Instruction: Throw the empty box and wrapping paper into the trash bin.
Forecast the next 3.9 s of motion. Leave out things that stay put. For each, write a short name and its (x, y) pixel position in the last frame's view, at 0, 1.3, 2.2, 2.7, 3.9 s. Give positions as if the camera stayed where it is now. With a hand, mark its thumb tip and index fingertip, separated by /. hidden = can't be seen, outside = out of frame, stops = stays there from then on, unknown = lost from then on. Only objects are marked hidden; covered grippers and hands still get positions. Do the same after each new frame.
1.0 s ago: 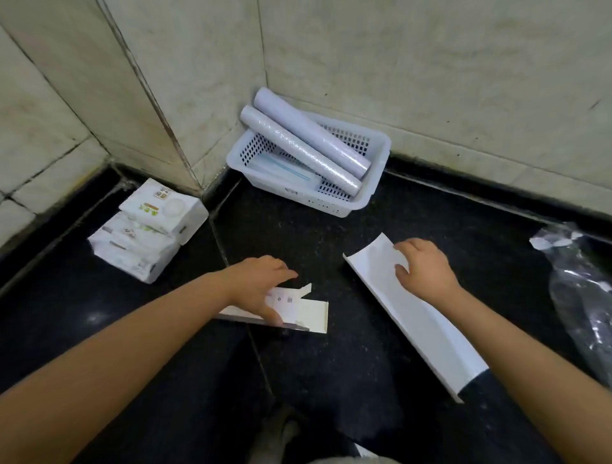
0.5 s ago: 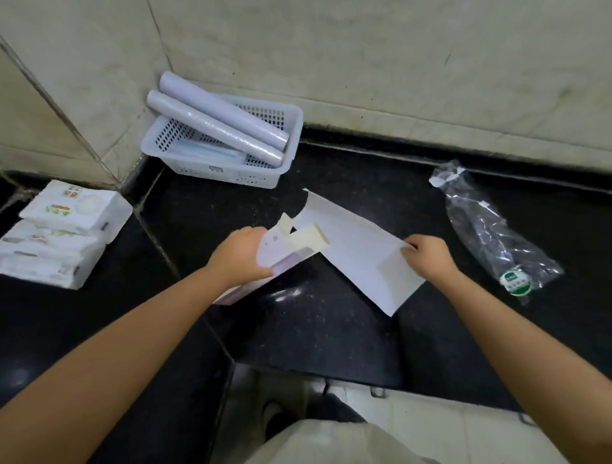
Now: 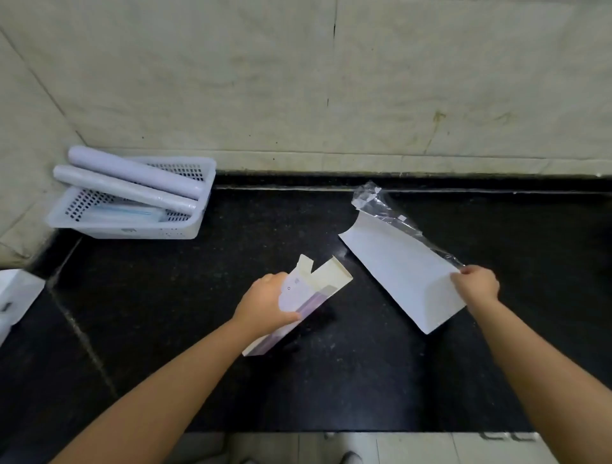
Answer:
white and purple cardboard box: (295, 304) outside hidden hidden outside
white wrapping paper sheet: (406, 271) outside hidden hidden outside
clear plastic wrapper: (406, 226) outside hidden hidden hidden
left hand: (302, 311)/(290, 287) outside unknown
right hand: (455, 277)/(454, 277) outside unknown

